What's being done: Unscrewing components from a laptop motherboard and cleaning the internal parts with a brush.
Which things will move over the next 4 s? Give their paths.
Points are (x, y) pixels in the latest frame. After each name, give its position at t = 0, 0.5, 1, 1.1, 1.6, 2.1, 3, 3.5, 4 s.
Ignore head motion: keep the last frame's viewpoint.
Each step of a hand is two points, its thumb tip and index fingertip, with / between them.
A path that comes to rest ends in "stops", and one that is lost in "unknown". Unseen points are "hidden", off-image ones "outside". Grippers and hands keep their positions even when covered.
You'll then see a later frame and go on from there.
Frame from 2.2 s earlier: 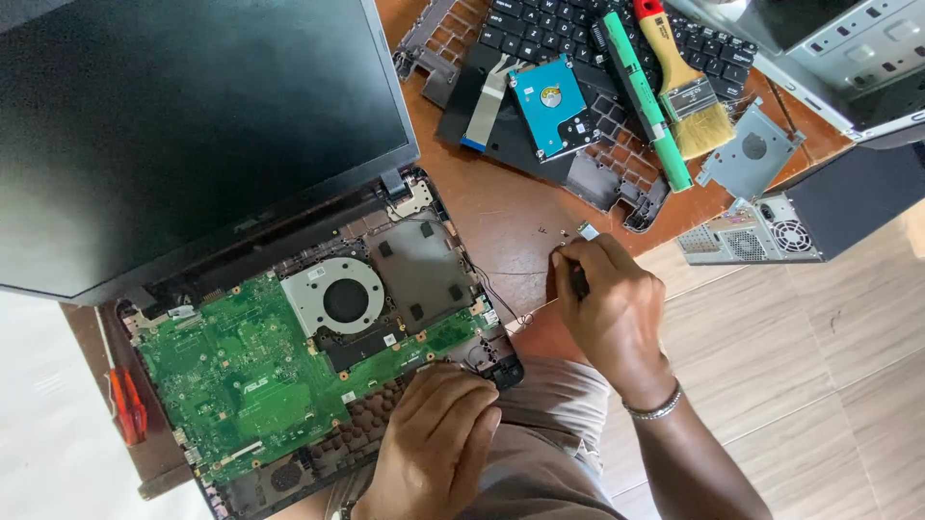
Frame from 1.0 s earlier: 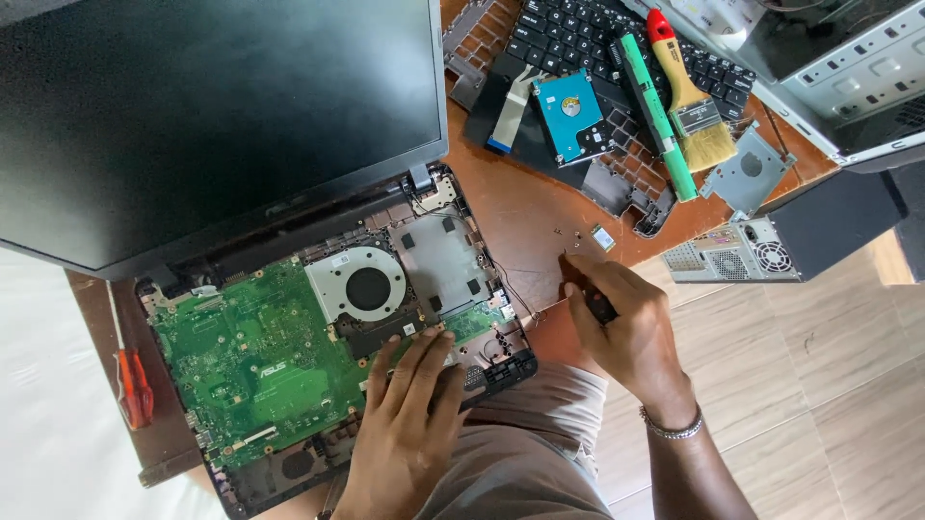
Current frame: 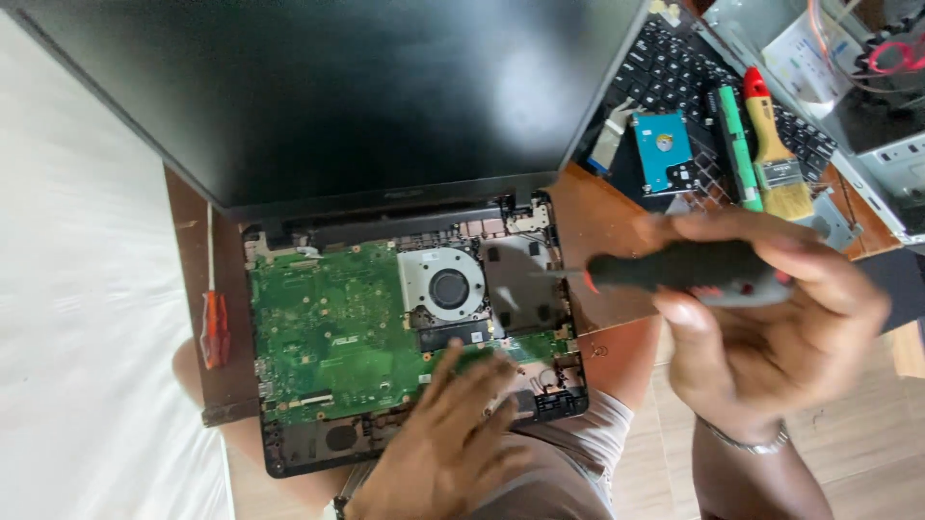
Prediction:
black and red screwdriver: (672, 272) (541, 208) (520, 205) (509, 224) (494, 203) (486, 196) (481, 193) (470, 191) (472, 190)
left hand: (535, 455)/(521, 405) (458, 384)/(424, 311) stops
right hand: (671, 300)/(774, 250) (536, 232)/(589, 173) (523, 235)/(565, 170) (512, 255)/(546, 194) (475, 217)/(509, 168) (510, 214)/(497, 159) (472, 224)/(502, 155) (497, 204)/(493, 131) (513, 193)/(495, 136)

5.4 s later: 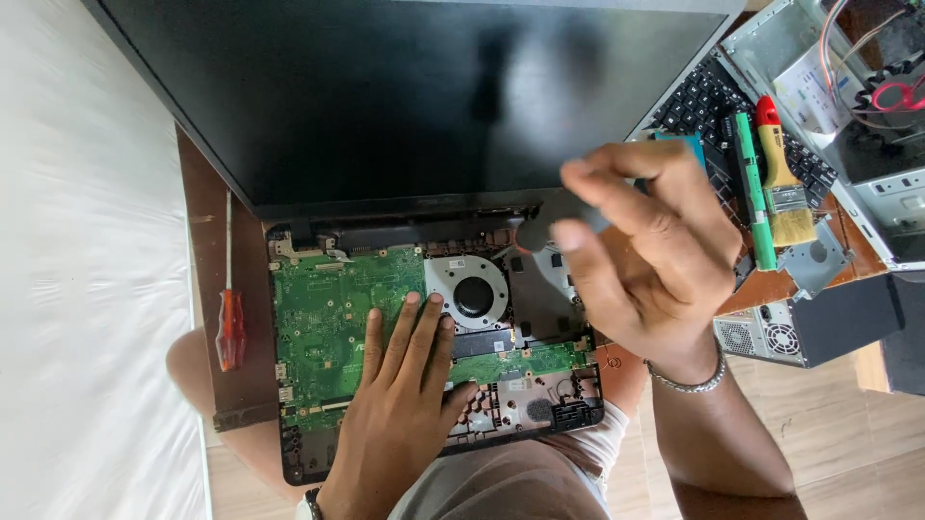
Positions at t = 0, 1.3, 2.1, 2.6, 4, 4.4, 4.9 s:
black and red screwdriver: (549, 222) (558, 229) (600, 218) (590, 214) (548, 259) (541, 260) (578, 239)
right hand: (566, 221)/(579, 170) (546, 247)/(595, 165) (607, 227)/(665, 156) (599, 218)/(649, 154) (568, 287)/(555, 250) (502, 281)/(558, 232) (559, 250)/(616, 201)

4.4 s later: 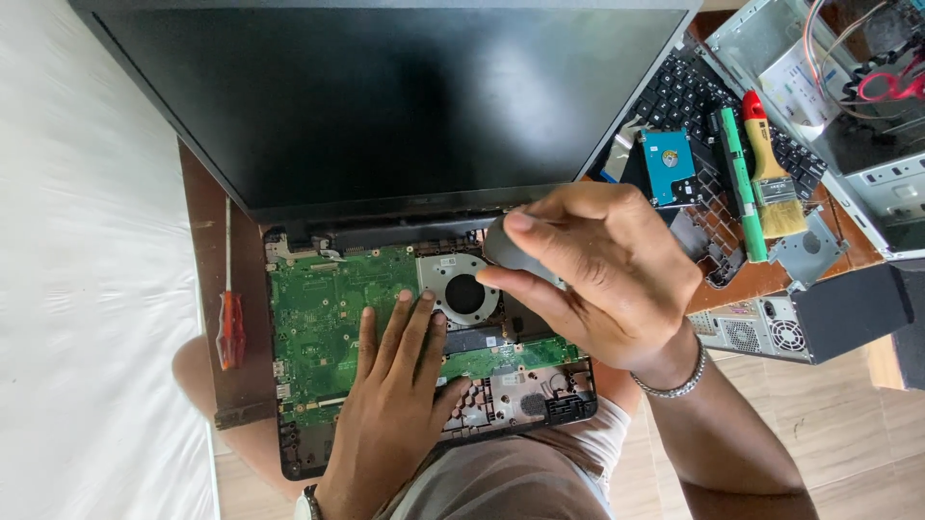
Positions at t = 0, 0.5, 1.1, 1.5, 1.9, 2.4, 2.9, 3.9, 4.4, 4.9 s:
black and red screwdriver: (513, 247) (546, 225) (535, 219) (539, 214) (532, 234) (530, 242) (586, 234) (681, 411) (705, 436) (732, 483)
left hand: (472, 382)/(441, 316) (471, 385)/(443, 317) (470, 382)/(442, 317) (471, 382)/(443, 316) (471, 381)/(444, 317) (473, 382)/(443, 317) (471, 386)/(446, 311) (471, 247)/(480, 259) (467, 245)/(469, 249) (409, 345)/(391, 306)
right hand: (480, 270)/(524, 218) (530, 237)/(577, 186) (520, 235)/(565, 184) (526, 228)/(569, 176) (516, 259)/(551, 220) (510, 276)/(528, 222) (596, 256)/(627, 207) (695, 428)/(741, 386) (717, 449)/(763, 410) (781, 512)/(831, 461)

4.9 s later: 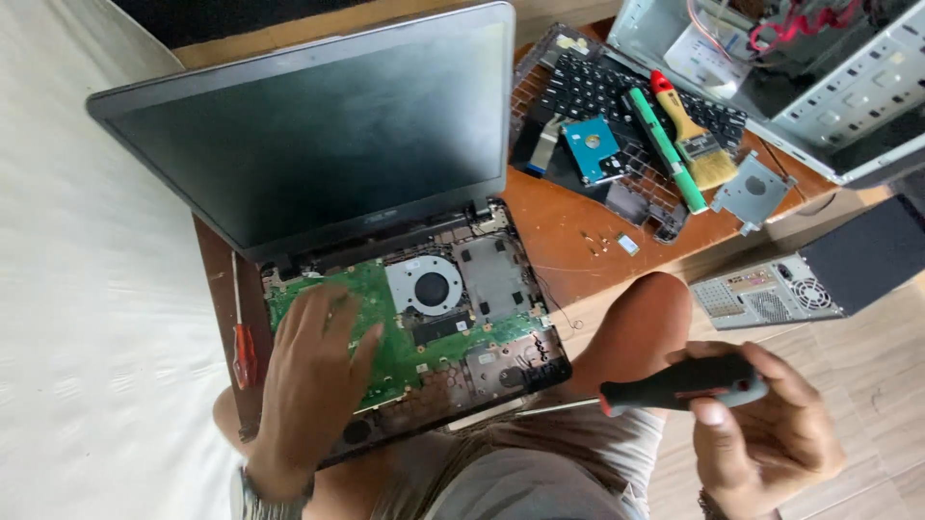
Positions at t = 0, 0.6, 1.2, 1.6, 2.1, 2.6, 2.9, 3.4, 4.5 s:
black and red screwdriver: (665, 389) (533, 229) (468, 188) (465, 189) (448, 185) (430, 184) (412, 183) (421, 180) (420, 182)
left hand: (379, 330)/(358, 300) (392, 361)/(335, 317) (435, 364)/(379, 305) stops
right hand: (705, 401)/(746, 348) (559, 247)/(601, 204) (492, 212)/(500, 149) (487, 209)/(496, 150) (475, 207)/(465, 163) (447, 200)/(441, 157) (425, 209)/(414, 151) (438, 192)/(436, 137) (446, 193)/(430, 134)

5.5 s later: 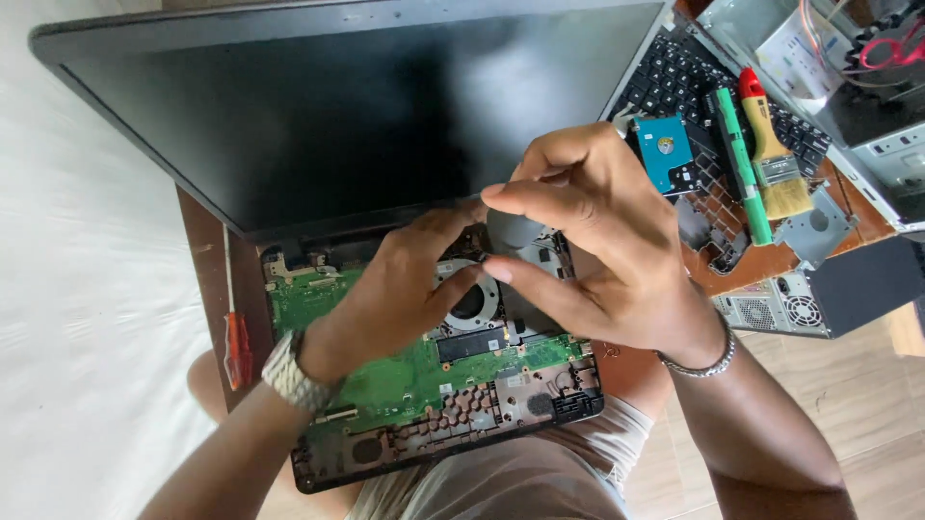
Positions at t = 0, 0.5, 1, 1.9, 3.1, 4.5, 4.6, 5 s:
black and red screwdriver: (512, 231) (526, 215) (386, 276) (404, 376) (453, 398) (647, 362) (654, 357) (625, 349)
left hand: (483, 271)/(485, 207) (503, 247)/(506, 216) (488, 289)/(483, 247) (474, 356)/(451, 326) (489, 428)/(480, 400) (512, 431)/(480, 345) (516, 424)/(481, 341) (529, 418)/(485, 329)
right hand: (487, 261)/(494, 188) (522, 236)/(542, 168) (552, 297)/(553, 264) (656, 271)/(657, 268) (622, 366)/(621, 316) (605, 376)/(646, 386) (608, 367)/(628, 359) (616, 356)/(641, 357)

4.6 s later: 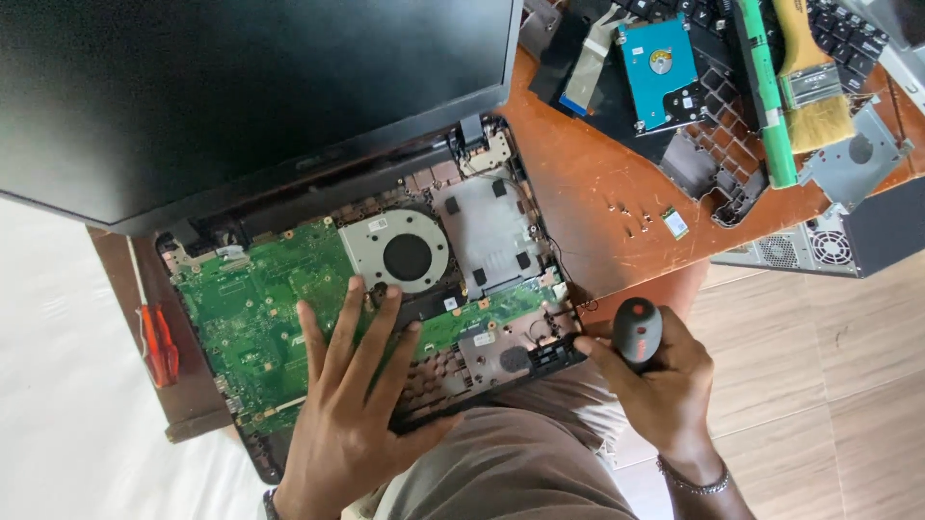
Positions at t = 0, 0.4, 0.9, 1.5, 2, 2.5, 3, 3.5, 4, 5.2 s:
black and red screwdriver: (636, 332) (600, 325) (593, 349) (332, 506) (403, 374) (405, 380) (408, 384) (398, 383) (494, 425) (455, 403)
M.2 SSD stick: (432, 305) (432, 305) (432, 305) (432, 305) (422, 295) (426, 295) (422, 293) (439, 284) (523, 295) (556, 372)
left hand: (465, 420)/(419, 329) (478, 415)/(423, 315) (302, 381)/(249, 341) outside/(359, 481) (405, 395)/(371, 375) (401, 396)/(391, 316) (406, 408)/(394, 321) (405, 407)/(386, 326) (572, 426)/(491, 381) (568, 453)/(472, 387)
right hand: (582, 343)/(606, 334) (588, 334)/(619, 334) (570, 355)/(594, 329) outside/(418, 473) (460, 292)/(454, 268) (461, 295)/(466, 271) (462, 298)/(447, 269) (474, 293)/(470, 262) (557, 334)/(557, 364) (828, 91)/(893, 28)

